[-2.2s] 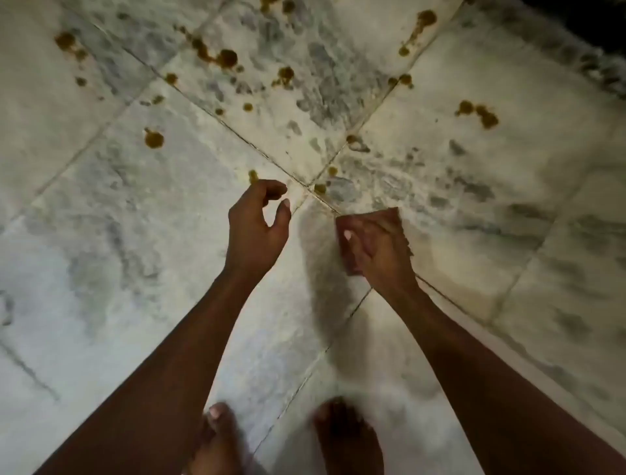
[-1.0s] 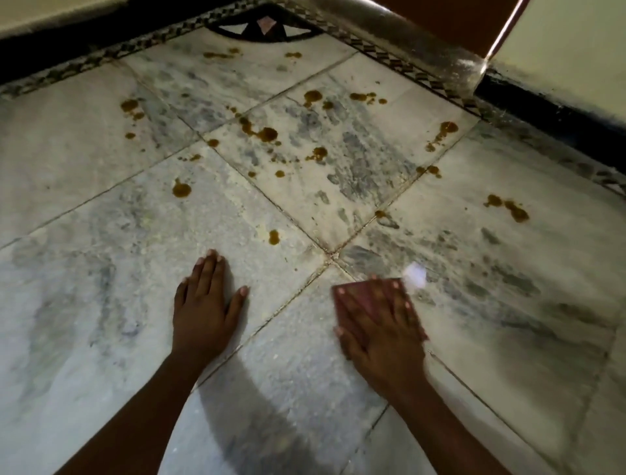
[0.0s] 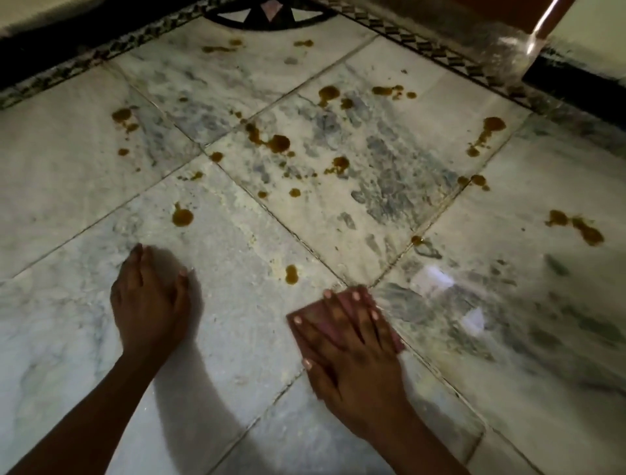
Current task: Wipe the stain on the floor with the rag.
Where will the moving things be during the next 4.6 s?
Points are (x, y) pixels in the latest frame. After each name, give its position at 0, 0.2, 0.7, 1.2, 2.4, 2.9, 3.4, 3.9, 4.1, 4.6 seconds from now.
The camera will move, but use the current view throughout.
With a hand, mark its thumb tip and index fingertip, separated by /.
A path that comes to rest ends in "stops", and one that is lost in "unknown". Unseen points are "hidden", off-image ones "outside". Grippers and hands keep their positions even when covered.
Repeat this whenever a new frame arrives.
maroon rag: (344, 332) (338, 290) (298, 240) (261, 219) (189, 217) (187, 203) (204, 221) (214, 234) (243, 200) (224, 206)
left hand: (179, 271)/(142, 251) (170, 274)/(139, 258) (167, 274)/(140, 257) (165, 273)/(140, 257) (168, 275)/(145, 257) (168, 275)/(147, 258) (166, 275)/(142, 257) (164, 273)/(141, 255) (164, 272)/(139, 254) (100, 248)/(76, 224)
right hand: (310, 356)/(303, 314) (299, 296)/(302, 261) (265, 249)/(273, 215) (231, 235)/(233, 202) (165, 241)/(154, 210) (162, 220)/(151, 194) (177, 238)/(176, 208) (187, 253)/(184, 222) (211, 201)/(223, 176) (188, 216)/(196, 187)

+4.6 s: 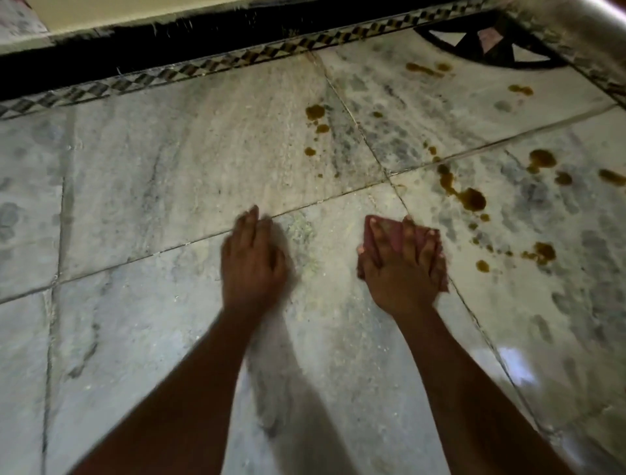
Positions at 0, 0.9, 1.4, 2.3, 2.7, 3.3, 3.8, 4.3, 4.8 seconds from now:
maroon rag: (403, 253) (345, 227) (338, 211) (323, 167) (336, 159) (317, 150) (327, 129) (308, 116) (295, 97)
left hand: (276, 249)/(261, 217) (259, 219)/(236, 196) (261, 224)/(239, 200) (259, 223)/(237, 197) (259, 223)/(236, 195) (249, 140)/(232, 124) (249, 140)/(236, 130) stops
right hand: (363, 248)/(378, 219) (309, 242)/(319, 205) (306, 228)/(311, 193) (289, 178)/(296, 151) (300, 155)/(314, 133) (288, 160)/(292, 135) (305, 139)/(307, 121) (286, 129)/(283, 105) (274, 108)/(270, 87)

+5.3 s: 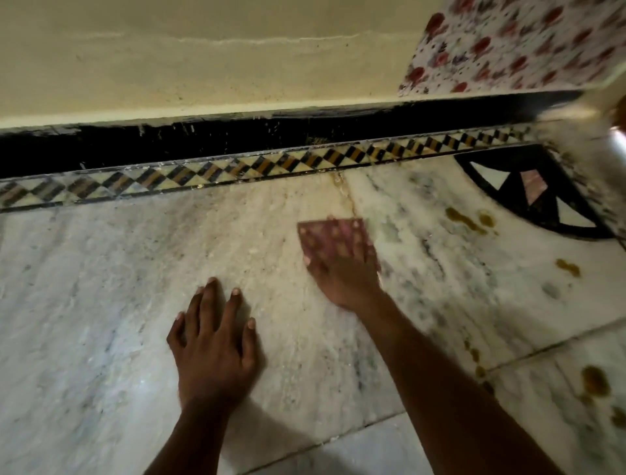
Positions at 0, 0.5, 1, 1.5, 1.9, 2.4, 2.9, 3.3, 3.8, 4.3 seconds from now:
maroon rag: (336, 247) (358, 245) (358, 268) (372, 268) (396, 273) (394, 277) (407, 282) (403, 287) (372, 282) (371, 291)
right hand: (310, 256)/(311, 224) (330, 249)/(333, 220) (333, 272)/(335, 243) (349, 263)/(354, 236) (433, 251)/(430, 245) (418, 276)/(426, 267) (440, 270)/(441, 258) (411, 275)/(425, 264) (401, 274)/(404, 245) (356, 285)/(372, 262)

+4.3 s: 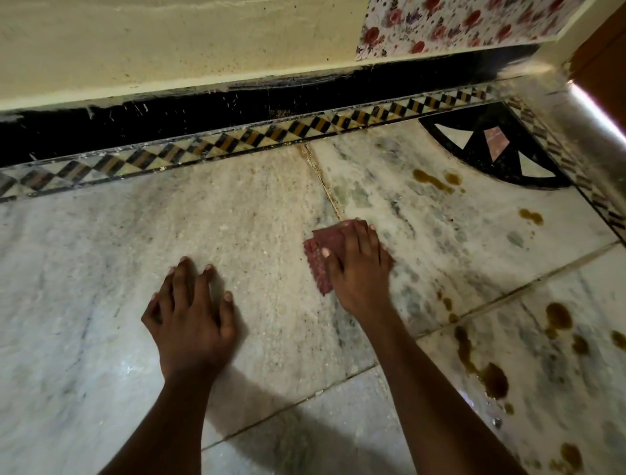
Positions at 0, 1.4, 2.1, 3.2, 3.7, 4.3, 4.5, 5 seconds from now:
maroon rag: (344, 255) (420, 308) (415, 307) (531, 400) (562, 427) outside outside outside
left hand: (225, 297)/(207, 269) (248, 315)/(244, 280) (378, 375)/(358, 332) (404, 424)/(399, 371) (457, 454)/(439, 398) (463, 456)/(441, 396) (465, 460)/(441, 399) outside/(552, 461)
right hand: (329, 251)/(344, 227) (392, 298)/(398, 271) (388, 310)/(384, 277) (505, 379)/(526, 353) (534, 396)/(552, 371) outside/(519, 441) outside outside

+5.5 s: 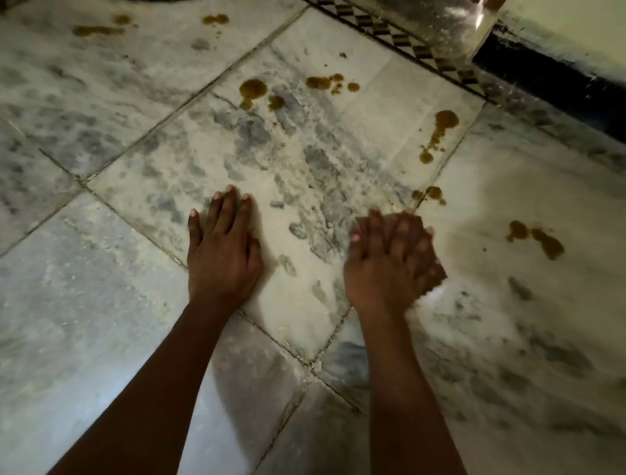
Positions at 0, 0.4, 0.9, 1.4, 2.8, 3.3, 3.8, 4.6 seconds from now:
maroon rag: (401, 255) (438, 270) (487, 299) (506, 290) (501, 224) (434, 203) (396, 197) (351, 247)
left hand: (251, 233)/(243, 194) (254, 236)/(243, 198) (313, 255)/(306, 217) (314, 254)/(302, 216) (315, 256)/(301, 219) (313, 253)/(299, 220) (313, 252)/(298, 217) (302, 249)/(291, 210)
right hand: (362, 235)/(380, 209) (405, 270)/(408, 240) (461, 267)/(489, 250) (474, 261)/(501, 242) (469, 194)/(487, 176) (400, 187)/(413, 164) (362, 188)/(368, 164) (329, 228)/(309, 216)

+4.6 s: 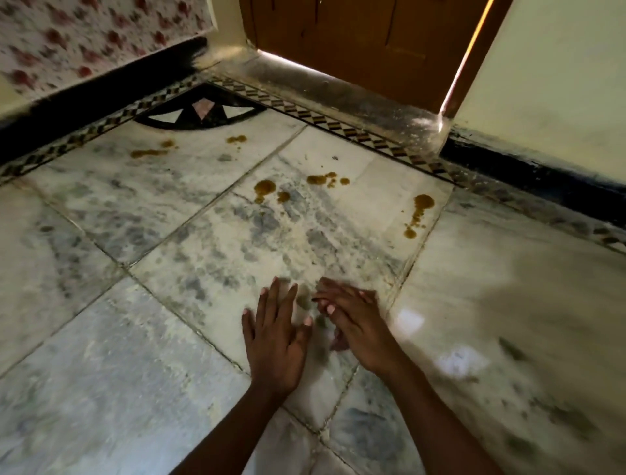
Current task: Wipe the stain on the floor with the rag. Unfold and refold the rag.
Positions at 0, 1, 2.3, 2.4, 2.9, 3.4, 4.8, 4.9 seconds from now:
maroon rag: (350, 314) (352, 318) (364, 279) (362, 274) (379, 282) (331, 325) (350, 330) (348, 328)
left hand: (308, 317)/(298, 283) (314, 267)/(334, 288) (322, 271)/(316, 273) (320, 271)/(308, 276) (335, 298)/(320, 305) (311, 300)/(298, 322) (329, 309)/(294, 296) (330, 309)/(293, 299)
right hand: (330, 298)/(313, 288) (350, 293)/(327, 260) (377, 244)/(373, 244) (385, 227)/(378, 231) (407, 213)/(389, 211) (408, 266)/(374, 288) (363, 284)/(370, 288) (363, 281)/(370, 287)

